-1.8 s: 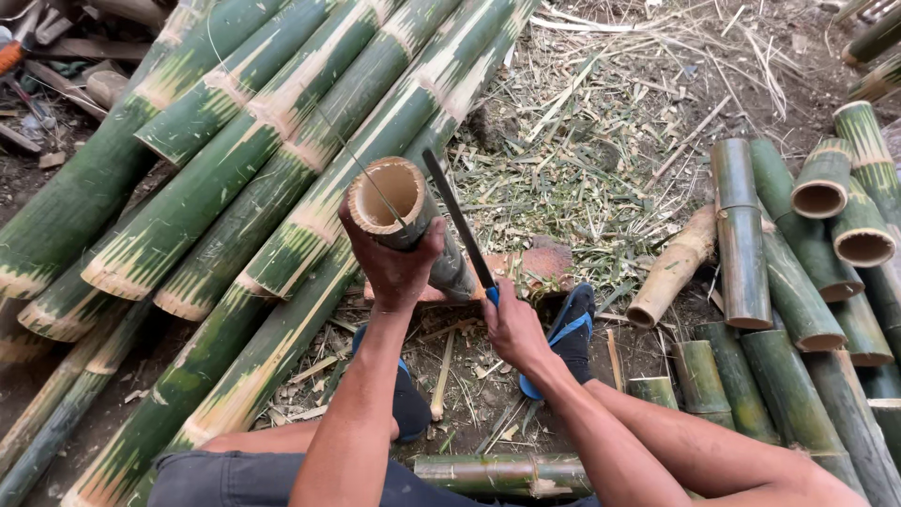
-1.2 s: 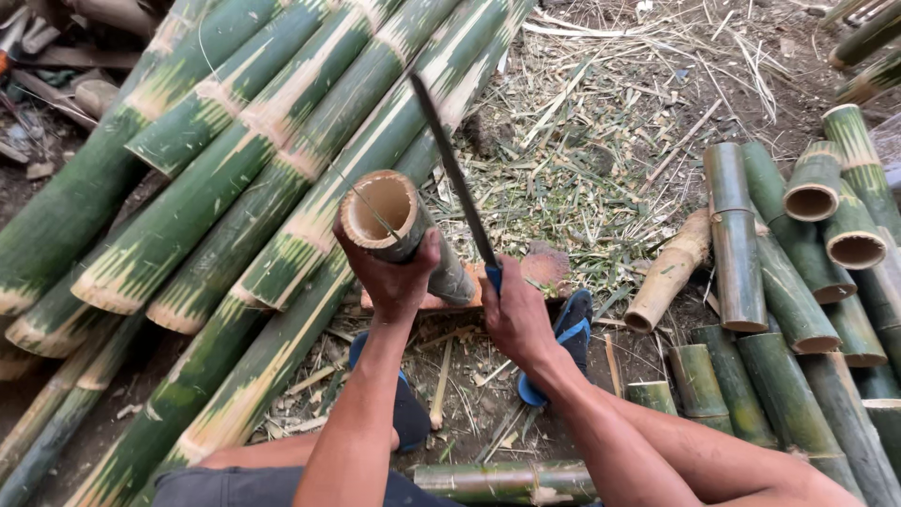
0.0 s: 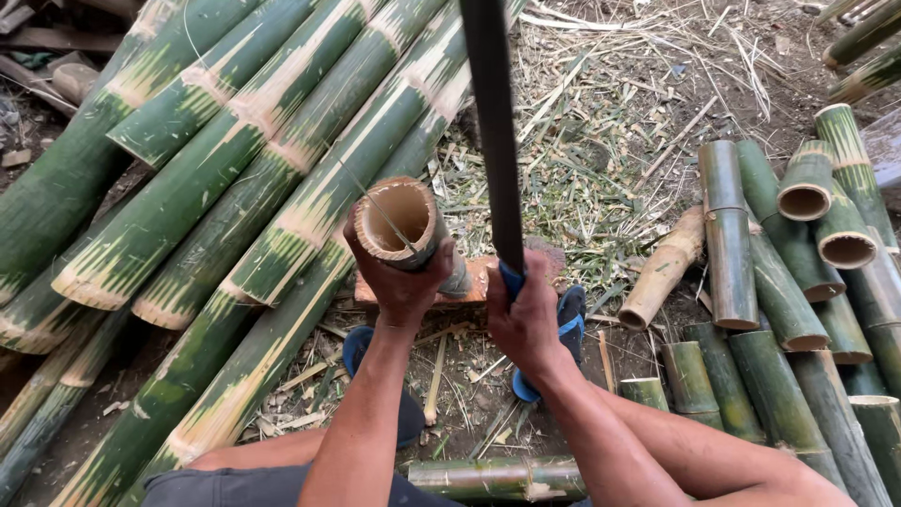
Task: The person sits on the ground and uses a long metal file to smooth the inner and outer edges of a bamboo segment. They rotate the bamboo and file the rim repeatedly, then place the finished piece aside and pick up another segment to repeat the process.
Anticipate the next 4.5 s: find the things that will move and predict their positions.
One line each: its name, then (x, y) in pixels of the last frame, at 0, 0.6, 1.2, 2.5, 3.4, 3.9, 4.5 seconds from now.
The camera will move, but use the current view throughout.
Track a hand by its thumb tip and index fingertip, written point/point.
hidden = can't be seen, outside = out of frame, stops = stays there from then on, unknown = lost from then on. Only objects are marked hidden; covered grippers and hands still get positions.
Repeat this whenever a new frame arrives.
green bamboo segment: (421, 246) (399, 260) (407, 263) (399, 264) (398, 271) (396, 260) (388, 252)
long metal blade with blue handle: (500, 155) (477, 233) (466, 227) (451, 251) (451, 267) (477, 287) (416, 234)
left hand: (447, 243)/(364, 204) (399, 258)/(349, 214) (409, 278)/(367, 221) (396, 286)/(357, 226) (403, 274)/(334, 222) (392, 258)/(323, 205) (389, 236)/(312, 201)
right hand: (493, 280)/(510, 267) (498, 317)/(508, 305) (494, 309)/(503, 302) (475, 324)/(486, 314) (471, 315)/(471, 338) (484, 315)/(486, 349) (452, 306)/(454, 313)

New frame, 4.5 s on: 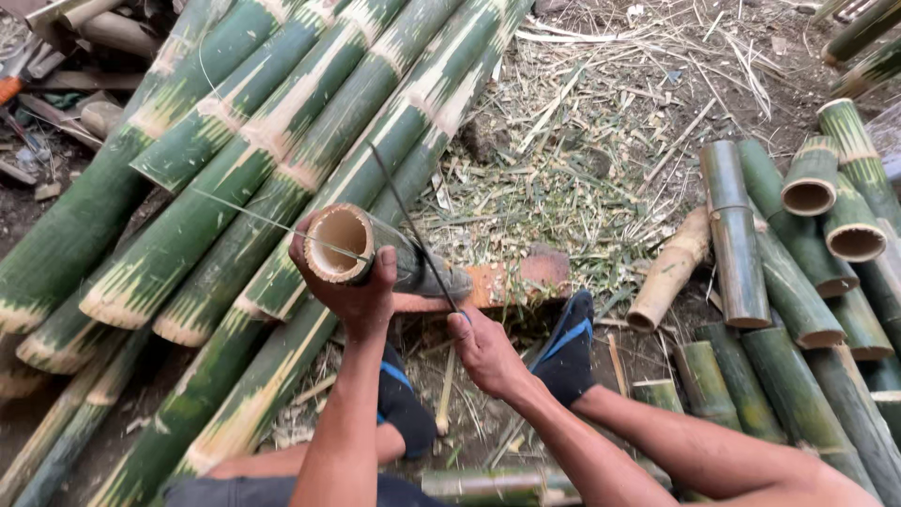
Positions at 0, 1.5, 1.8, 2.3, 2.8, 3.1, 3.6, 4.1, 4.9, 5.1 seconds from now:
long metal blade with blue handle: (421, 242) (470, 258) (460, 288) (476, 301) (457, 299) (445, 251) (447, 256) (465, 273) (403, 255) (470, 282)
left hand: (391, 244)/(317, 214) (401, 265)/(324, 218) (399, 267)/(336, 211) (372, 272)/(326, 208) (400, 269)/(327, 223) (412, 248)/(334, 219) (395, 245)/(317, 223) (368, 276)/(286, 236) (385, 252)/(305, 227) (380, 252)/(302, 230)
right hand: (458, 311)/(461, 319) (493, 319)/(497, 346) (474, 328)/(474, 341) (483, 328)/(485, 348) (467, 334)/(472, 346) (477, 332)/(475, 350) (471, 323)/(477, 343) (487, 314)/(492, 337) (460, 350)/(465, 361) (477, 315)/(478, 350)

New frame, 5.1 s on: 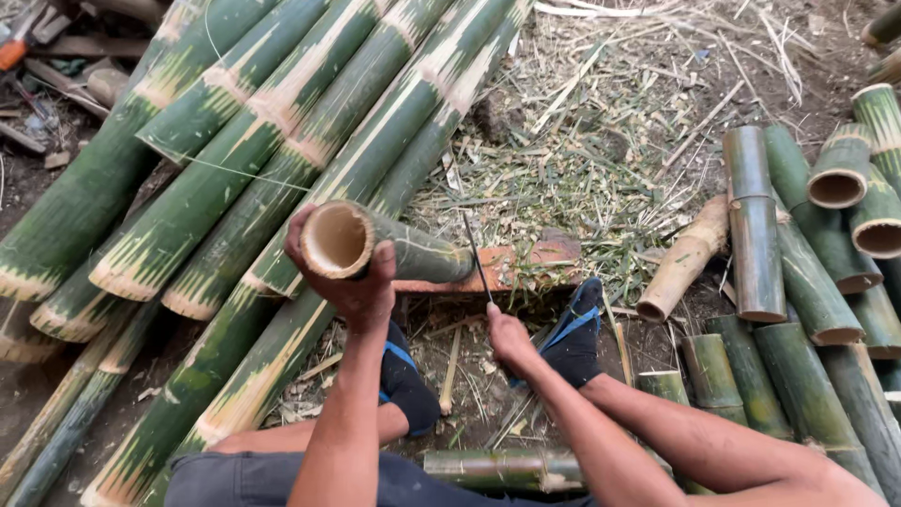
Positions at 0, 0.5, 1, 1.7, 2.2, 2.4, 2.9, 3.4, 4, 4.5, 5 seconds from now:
green bamboo segment: (394, 249) (375, 249) (369, 259) (407, 245) (389, 264) (388, 252) (408, 255) (393, 251) (401, 246) (396, 246) (380, 252)
long metal blade with blue handle: (479, 268) (449, 250) (495, 275) (478, 258) (452, 251) (464, 274) (451, 228) (436, 239) (416, 226) (421, 242) (494, 282)
left hand: (388, 239)/(309, 214) (351, 225)/(274, 224) (333, 257)/(259, 239) (409, 242)/(338, 203) (384, 238)/(303, 221) (370, 242)/(302, 217) (407, 257)/(335, 210) (383, 238)/(315, 210) (394, 237)/(318, 213) (386, 236)/(310, 221) (357, 239)/(275, 228)
right hand: (485, 301)/(485, 336) (469, 312)/(470, 322) (510, 316)/(516, 346) (500, 308)/(503, 338) (475, 313)/(477, 330) (474, 315)/(476, 333) (488, 316)/(485, 334) (481, 316)/(481, 331) (468, 319)/(471, 332) (462, 329)/(465, 334) (506, 329)/(505, 356)

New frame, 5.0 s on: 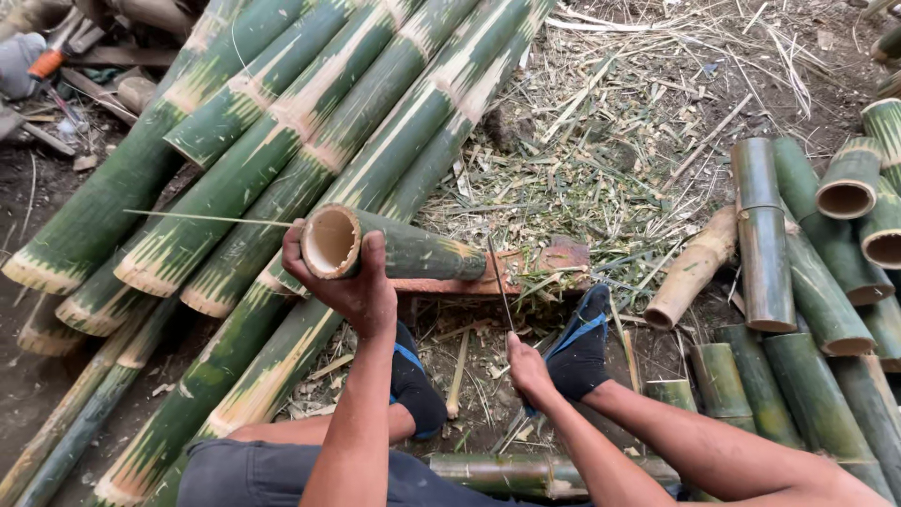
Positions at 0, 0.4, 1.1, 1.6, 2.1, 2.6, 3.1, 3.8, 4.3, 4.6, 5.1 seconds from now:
green bamboo segment: (394, 249) (418, 244) (420, 238) (417, 241) (401, 257) (412, 244) (402, 238) (400, 234) (392, 236) (388, 235) (366, 222)
long metal blade with blue handle: (501, 289) (476, 245) (435, 222) (439, 225) (431, 251) (473, 247) (454, 234) (412, 222) (461, 274) (480, 285) (491, 272)
left hand: (372, 235)/(296, 224) (425, 246)/(357, 203) (419, 242)/(358, 198) (420, 235)/(343, 208) (386, 246)/(318, 227) (421, 237)/(345, 196) (410, 226)/(332, 201) (398, 214)/(319, 205) (386, 210)/(306, 207) (378, 213)/(300, 208) (409, 222)/(317, 221)
right hand: (512, 336)/(511, 363) (497, 309)/(497, 332) (476, 323)/(478, 340) (477, 328)/(479, 342) (465, 335)/(470, 347) (495, 309)/(498, 339) (475, 295)/(474, 310) (455, 311)/(462, 321) (468, 304)/(469, 314) (492, 307)/(489, 315) (497, 315)/(510, 322)

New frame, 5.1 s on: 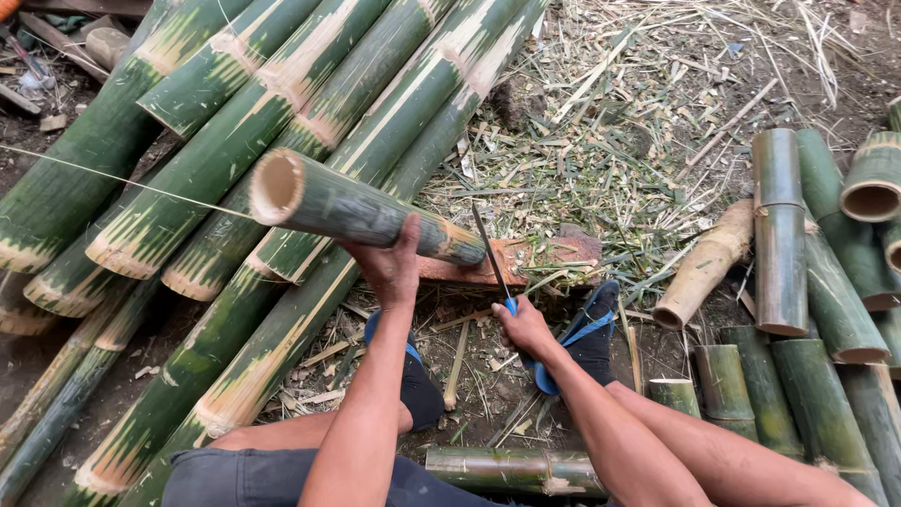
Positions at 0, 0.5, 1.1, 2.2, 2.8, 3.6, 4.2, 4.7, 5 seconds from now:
green bamboo segment: (366, 214) (315, 196) (361, 193) (352, 198) (344, 207) (348, 206) (350, 204) (341, 215) (339, 218)
long metal blade with blue handle: (494, 262) (471, 277) (496, 284) (502, 235) (491, 246) (494, 238) (481, 257) (489, 252) (483, 246)
left hand: (413, 215)/(311, 210) (349, 213)/(291, 202) (414, 219)/(338, 205) (402, 211)/(334, 211) (395, 224)/(331, 218) (395, 230)/(337, 215) (399, 231)/(348, 216) (413, 241)/(346, 235) (414, 245)/(348, 239)
right hand: (499, 307)/(511, 314) (495, 310)/(496, 308) (508, 337)/(518, 328) (509, 302)/(515, 297) (504, 302)/(508, 296) (508, 299)/(515, 295) (502, 314)/(508, 304) (506, 314)/(512, 306) (501, 307)/(505, 306)

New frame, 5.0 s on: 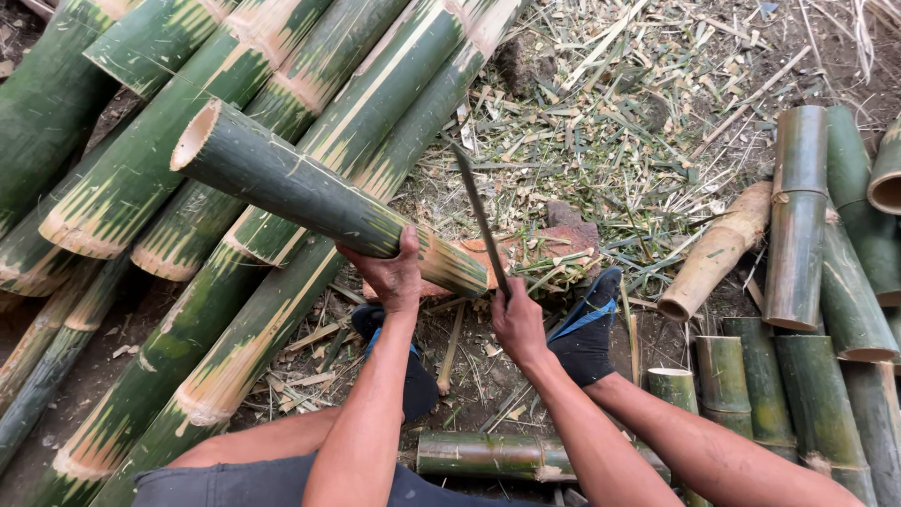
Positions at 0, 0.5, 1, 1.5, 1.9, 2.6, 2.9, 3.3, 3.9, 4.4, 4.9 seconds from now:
long metal blade with blue handle: (484, 230) (476, 232) (487, 253) (487, 218) (477, 221) (481, 226) (475, 220) (486, 254) (473, 238) (483, 227) (483, 229)
left hand: (411, 232)/(337, 222) (409, 235)/(338, 218) (407, 238)/(332, 222) (411, 236)/(359, 206) (415, 234)/(364, 203) (412, 244)/(374, 216) (416, 243)/(375, 214) (411, 244)/(354, 210) (419, 248)/(384, 216) (418, 257)/(398, 228) (412, 249)/(387, 218)

